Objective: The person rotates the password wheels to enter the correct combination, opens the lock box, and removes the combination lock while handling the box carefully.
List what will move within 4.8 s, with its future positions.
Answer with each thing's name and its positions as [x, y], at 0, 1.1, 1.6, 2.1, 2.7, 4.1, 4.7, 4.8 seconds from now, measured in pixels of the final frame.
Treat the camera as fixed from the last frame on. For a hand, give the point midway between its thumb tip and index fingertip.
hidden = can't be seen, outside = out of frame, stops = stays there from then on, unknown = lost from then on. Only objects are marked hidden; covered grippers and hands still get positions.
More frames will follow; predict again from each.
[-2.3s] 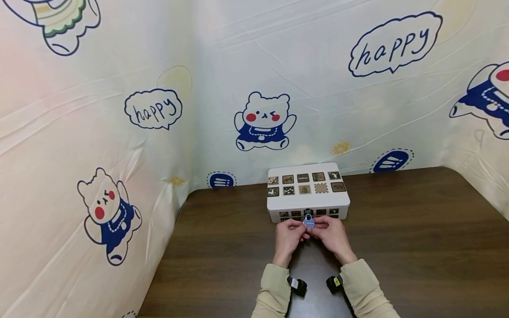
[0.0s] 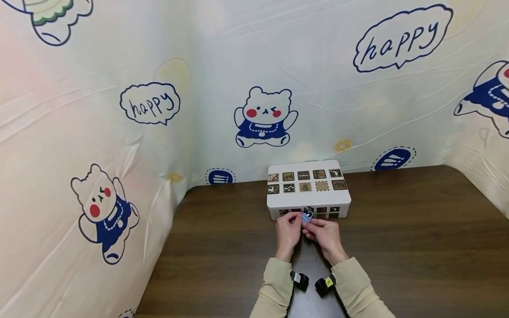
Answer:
small blue combination padlock: [306, 217] [310, 220] [320, 224] [330, 225] [344, 231] [364, 242] [368, 246] [370, 246]
left hand: [296, 215] [299, 221] [309, 226] [319, 227] [332, 230] [356, 247] [361, 251] [362, 251]
right hand: [298, 223] [300, 226] [310, 228] [320, 229] [334, 232] [358, 246] [364, 249] [365, 250]

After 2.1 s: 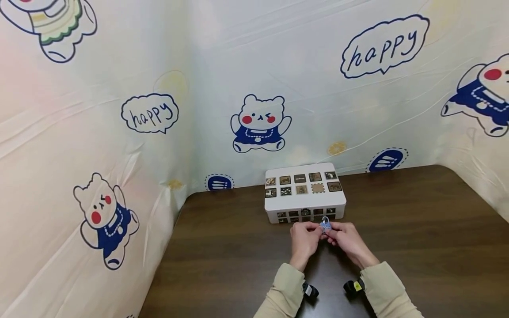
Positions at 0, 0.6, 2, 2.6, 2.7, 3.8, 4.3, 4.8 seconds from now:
small blue combination padlock: [325, 225] [340, 230] [359, 241] [363, 245] [365, 245] stops
left hand: [316, 227] [329, 230] [353, 246] [357, 250] [358, 250] [359, 253] [357, 253] [311, 243]
right hand: [316, 230] [330, 233] [354, 245] [360, 248] [361, 249] [362, 247] [365, 244] [366, 239]

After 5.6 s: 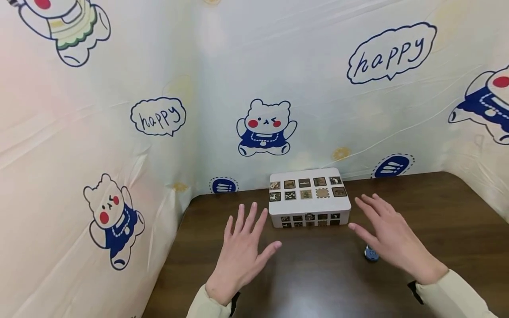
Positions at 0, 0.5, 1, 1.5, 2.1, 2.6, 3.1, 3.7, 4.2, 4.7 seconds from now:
small blue combination padlock: [371, 254] hidden hidden hidden hidden [365, 245] [315, 226] [312, 219] [308, 219] [303, 219]
right hand: [346, 214] [328, 219] [326, 223] [328, 225] [336, 219] [359, 249] [313, 229] [308, 223] [305, 222] [299, 221]

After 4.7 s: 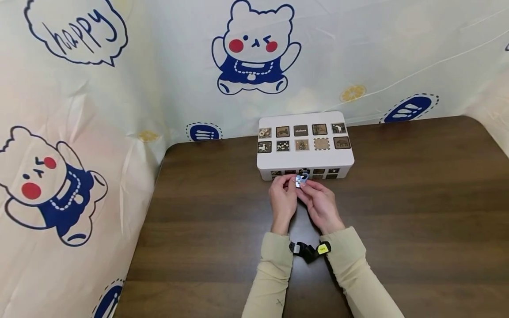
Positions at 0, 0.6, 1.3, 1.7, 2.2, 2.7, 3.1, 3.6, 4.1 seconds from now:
left hand: [288, 176] [298, 183] [300, 185] [301, 186] [301, 186] [301, 186] [290, 182] [265, 180] [268, 175]
right hand: [296, 183] [300, 184] [301, 187] [303, 187] [303, 186] [304, 186] [313, 182] [321, 176] [328, 182]

